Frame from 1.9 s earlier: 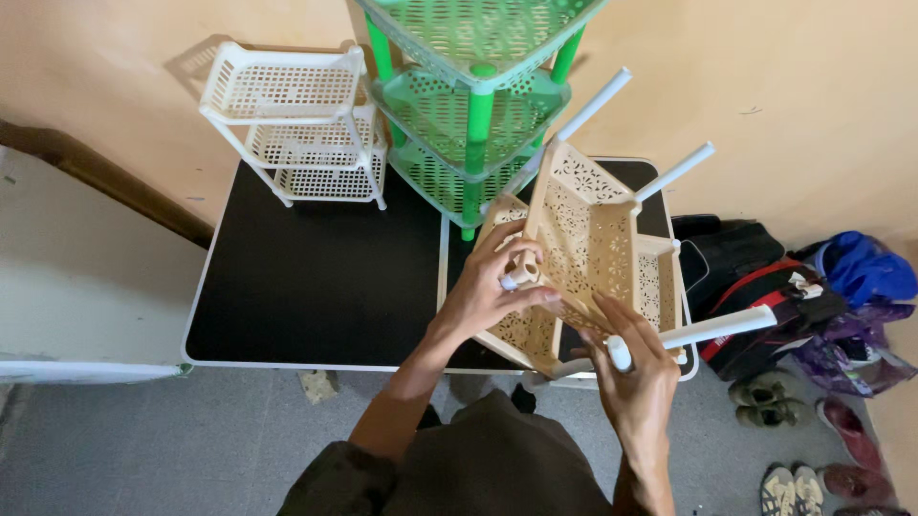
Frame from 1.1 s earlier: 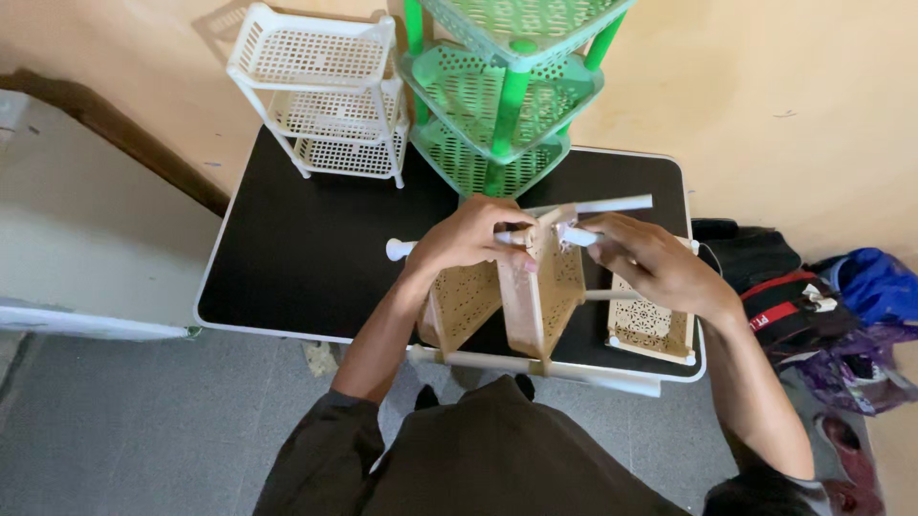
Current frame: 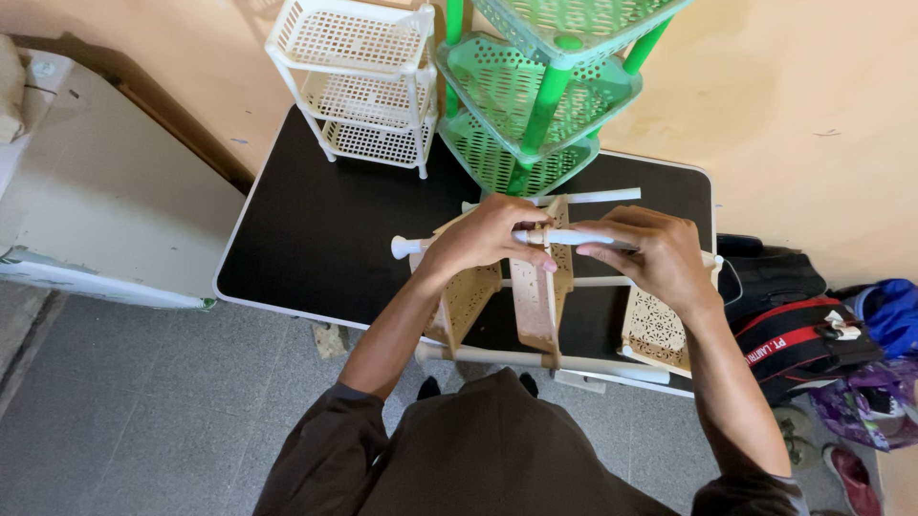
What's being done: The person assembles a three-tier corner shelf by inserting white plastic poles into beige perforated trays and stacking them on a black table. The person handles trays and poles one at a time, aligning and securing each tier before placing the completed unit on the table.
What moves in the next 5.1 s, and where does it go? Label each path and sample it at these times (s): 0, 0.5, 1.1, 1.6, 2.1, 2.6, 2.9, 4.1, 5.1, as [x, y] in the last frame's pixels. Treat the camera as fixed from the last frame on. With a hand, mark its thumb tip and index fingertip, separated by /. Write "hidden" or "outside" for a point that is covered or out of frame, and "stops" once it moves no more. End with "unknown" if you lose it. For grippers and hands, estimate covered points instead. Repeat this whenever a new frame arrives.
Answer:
beige tiered shelf frame with white poles: [509, 291] [500, 283] [503, 287] [527, 287] [522, 287] [539, 278] [569, 263] [513, 242] [502, 255]
white plastic pole: [588, 238] [594, 247] [594, 255] [562, 240] [502, 231] [484, 198] [504, 160] [439, 152] [440, 175]
left hand: [551, 274]/[539, 240] [554, 286]/[550, 239] [560, 292]/[546, 260] [520, 269]/[532, 235] [475, 248]/[495, 225] [471, 215]/[484, 198] [491, 224]/[463, 166] [446, 224]/[434, 181] [439, 219]/[438, 198]
right hand: [582, 254]/[577, 227] [585, 258]/[583, 237] [575, 261]/[574, 249] [681, 194]/[673, 182] [687, 252]/[682, 242] [640, 256]/[654, 218] [670, 269]/[701, 221] [596, 222]/[614, 197] [574, 233]/[589, 213]

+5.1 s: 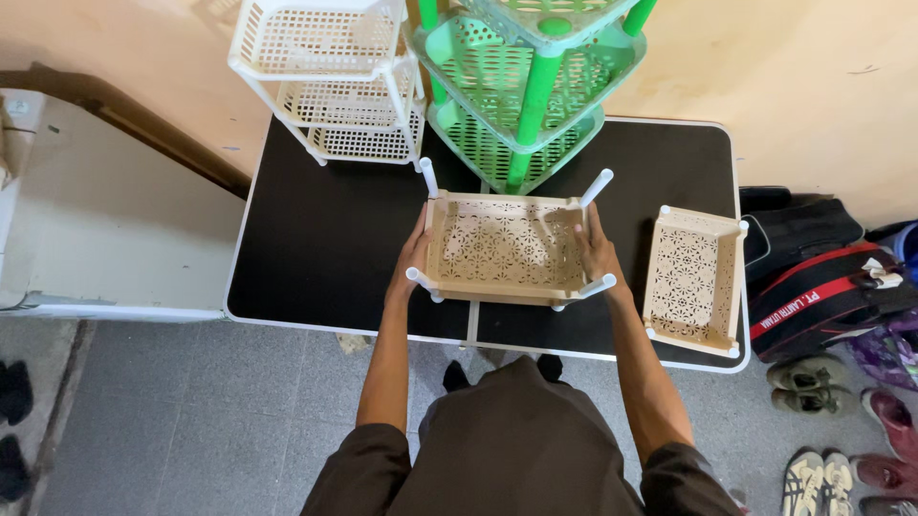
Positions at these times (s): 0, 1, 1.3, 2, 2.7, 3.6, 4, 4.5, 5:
beige tiered shelf frame with white poles: [505, 251] [517, 266] stops
beige perforated tray with white corner caps: [694, 281] [694, 281] [694, 281] [694, 281] [694, 281] [734, 296] [850, 274] [653, 197] [615, 175]
left hand: [431, 227]/[428, 204] [403, 228]/[409, 220] [437, 199]/[444, 187] [840, 298]/[850, 296] [775, 239]/[801, 218] [739, 222]/[742, 213] [809, 217]/[806, 179] [560, 174]/[547, 140] [486, 190]/[482, 167]
right hand: [577, 225]/[593, 200] [584, 247]/[594, 230] [627, 236]/[638, 214] [848, 362]/[872, 349] [744, 353]/[739, 360] [819, 351]/[802, 361] outside [814, 231]/[800, 211] [746, 233]/[752, 195]

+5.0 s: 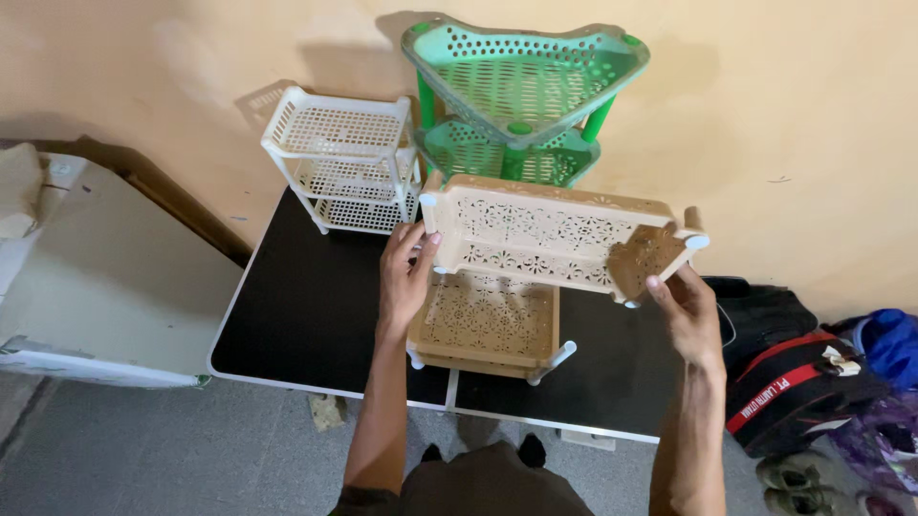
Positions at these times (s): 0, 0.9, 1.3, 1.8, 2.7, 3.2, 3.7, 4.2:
beige perforated tray with white corner caps: [556, 241] [572, 272] [555, 260] [519, 271] [590, 268] [592, 339] [655, 270] [620, 253]
left hand: [437, 237]/[436, 220] [472, 249]/[472, 225] [461, 278]/[441, 229] [432, 293]/[417, 244] [539, 226]/[535, 174] [590, 253]/[607, 220] [507, 235]/[531, 239] [529, 266]/[495, 231]
right hand: [651, 282]/[654, 252] [653, 295]/[677, 267] [650, 268]/[664, 227] [603, 267]/[618, 230] [682, 274]/[717, 242] [635, 268]/[652, 224] [755, 267]/[756, 245] [748, 281]/[766, 276]

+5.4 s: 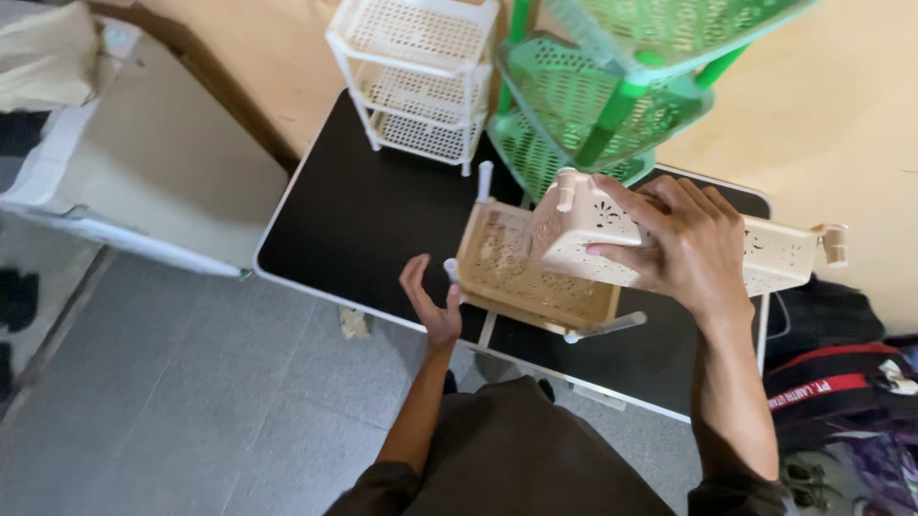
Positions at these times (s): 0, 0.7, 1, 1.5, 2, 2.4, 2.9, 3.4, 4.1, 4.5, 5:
beige tiered shelf frame with white poles: [534, 272] [533, 283] [562, 299] [644, 326] [663, 335] [650, 338] [653, 342] [652, 342] [656, 353] [658, 344] [660, 356]
white plastic pole: [485, 181] [488, 182] [554, 177] [661, 163] [682, 168] [682, 182] [683, 186] [680, 185] [677, 200] [668, 189] [642, 197]
beige perforated tray with white corner caps: [674, 244] [652, 263] [726, 288] [884, 326] outside [903, 304] [890, 289] [861, 293] [840, 308] [840, 292] [813, 285]
left hand: [449, 284]/[422, 260] [471, 276]/[469, 259] [511, 278]/[509, 267] [617, 269]/[596, 256] [644, 286]/[618, 271] [642, 297]/[619, 280] [644, 299]/[618, 283] [641, 300]/[615, 283] [637, 298]/[614, 285] [637, 294]/[612, 287] [613, 311]/[595, 303]
right hand: [593, 253]/[603, 180] [570, 270]/[570, 200] [627, 277]/[642, 206] [749, 280]/[806, 194] [793, 292]/[872, 224] [787, 283]/[872, 248] [764, 287]/[843, 248] [742, 285]/[822, 252] [732, 289]/[797, 260] [753, 256]/[761, 219] [664, 277]/[690, 234]

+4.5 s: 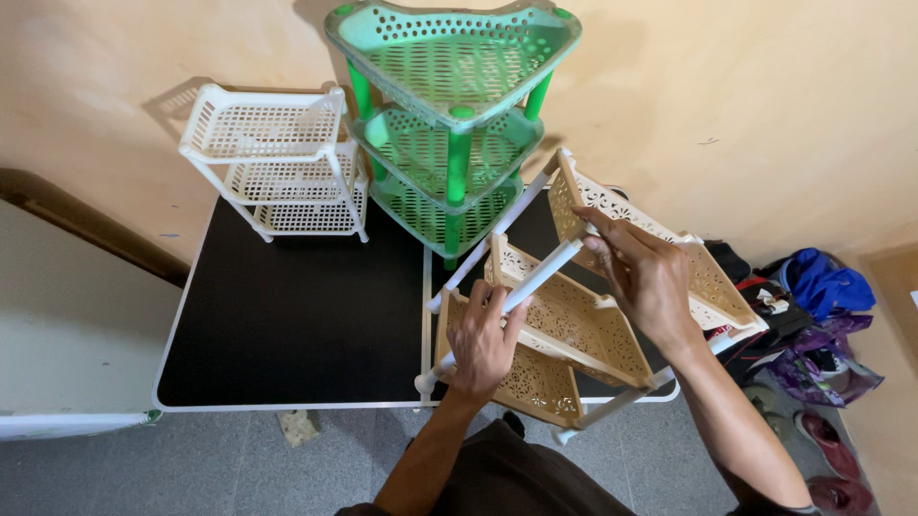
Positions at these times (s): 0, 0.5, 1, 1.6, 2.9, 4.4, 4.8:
beige tiered shelf frame with white poles: [545, 333] [544, 339] [540, 333] [527, 359] [544, 354] [500, 348] [499, 349]
white plastic pole: [522, 205] [501, 216] [493, 218] [488, 242] [500, 243] [544, 264] [550, 271]
beige perforated tray with white corner caps: [653, 249] [639, 250] [619, 247] [618, 281] [619, 269] [599, 292] [603, 293]
left hand: [527, 298]/[507, 299] [511, 319]/[496, 318] [519, 332]/[510, 330] [506, 372]/[490, 347] [501, 269]/[483, 242] [542, 279]/[542, 244] [543, 285]/[549, 249]
right hand: [589, 240]/[585, 210] [532, 276]/[541, 236] [528, 299]/[543, 247] [513, 324]/[539, 273] [562, 318]/[584, 276] [585, 252]/[585, 237] [590, 251]/[592, 238]

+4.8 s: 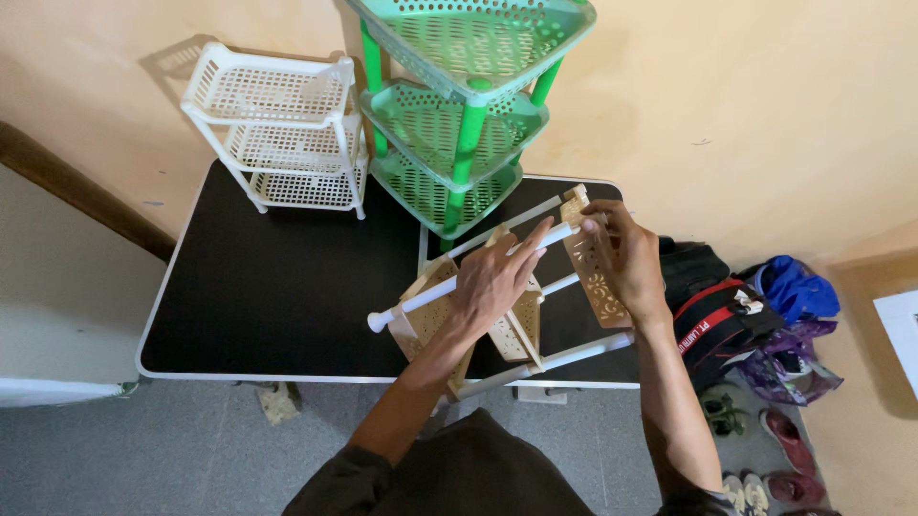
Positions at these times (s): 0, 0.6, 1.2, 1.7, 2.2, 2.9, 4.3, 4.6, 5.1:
beige tiered shelf frame with white poles: [491, 312] [492, 312] [490, 317] [491, 315] [494, 317] [489, 318] [559, 311] [577, 308] [570, 312]
white plastic pole: [545, 239] [547, 241] [536, 240] [504, 215] [502, 214] [510, 224] [605, 203] [619, 190] [596, 194]
beige perforated tray with white corner caps: [595, 264] [594, 264] [590, 272] [570, 239] [571, 231] [570, 237] [663, 258] [687, 266] [675, 280]
left hand: [537, 254]/[546, 218] [541, 257]/[548, 219] [532, 254]/[537, 219] [500, 233]/[496, 198] [500, 234]/[493, 200] [505, 244]/[497, 214] [598, 306]/[603, 298] [601, 222]/[594, 186] [582, 209]/[579, 203]
right hand: [586, 221]/[589, 209] [587, 221]/[579, 206] [575, 230]/[567, 194] [598, 298]/[634, 259] [588, 276]/[629, 257] [597, 279]/[624, 269] [635, 326]/[645, 299] [657, 362]/[664, 341] [677, 386]/[679, 367]

